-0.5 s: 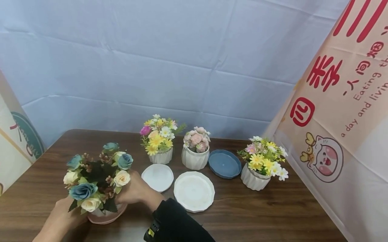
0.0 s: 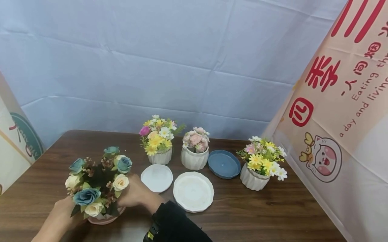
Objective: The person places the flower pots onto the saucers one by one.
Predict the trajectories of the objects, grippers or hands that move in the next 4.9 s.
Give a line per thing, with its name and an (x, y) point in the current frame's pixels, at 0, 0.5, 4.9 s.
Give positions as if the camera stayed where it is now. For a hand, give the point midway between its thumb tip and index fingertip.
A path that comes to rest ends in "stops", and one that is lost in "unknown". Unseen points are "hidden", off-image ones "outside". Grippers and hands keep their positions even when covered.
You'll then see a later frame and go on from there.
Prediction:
white pot of blue and cream roses: (99, 190) (99, 190) (96, 165)
pink saucer: hidden (104, 211) (100, 183)
right hand: (118, 193) (115, 193) (132, 181)

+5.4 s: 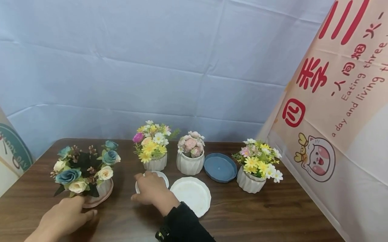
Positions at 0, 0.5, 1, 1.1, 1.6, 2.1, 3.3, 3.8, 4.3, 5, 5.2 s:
left hand: (99, 210) (115, 203) (129, 200) (132, 200) (142, 199) (150, 196) (141, 190) stops
right hand: (139, 187) (151, 188) (160, 187) (161, 187) (167, 187) (169, 187) (168, 174) (167, 159) (164, 155) stops

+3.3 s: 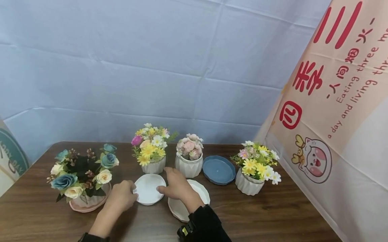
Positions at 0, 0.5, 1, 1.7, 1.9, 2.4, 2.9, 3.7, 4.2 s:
white pot of yellow daisies with a magenta flower: (151, 149) (151, 149) (151, 148) (151, 149) (151, 149) (152, 149) (155, 145) (156, 147) (152, 160)
right hand: (166, 177) (166, 161) (162, 157) (160, 156) (160, 156) (160, 156) (162, 151) (157, 153) (154, 164)

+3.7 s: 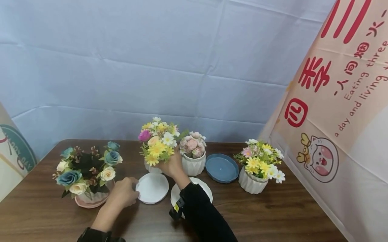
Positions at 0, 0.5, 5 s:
white pot of yellow daisies with a magenta flower: (158, 145) (154, 158) (154, 150)
right hand: (160, 151) (157, 161) (163, 157)

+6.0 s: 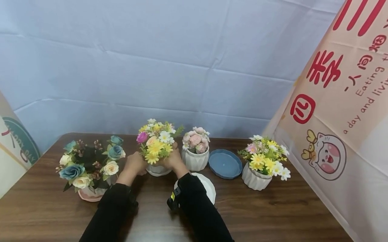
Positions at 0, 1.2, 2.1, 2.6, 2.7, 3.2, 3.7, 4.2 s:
right hand: (162, 153) (172, 157) (181, 171) (189, 176) (191, 177) (199, 177) (205, 174) (209, 168)

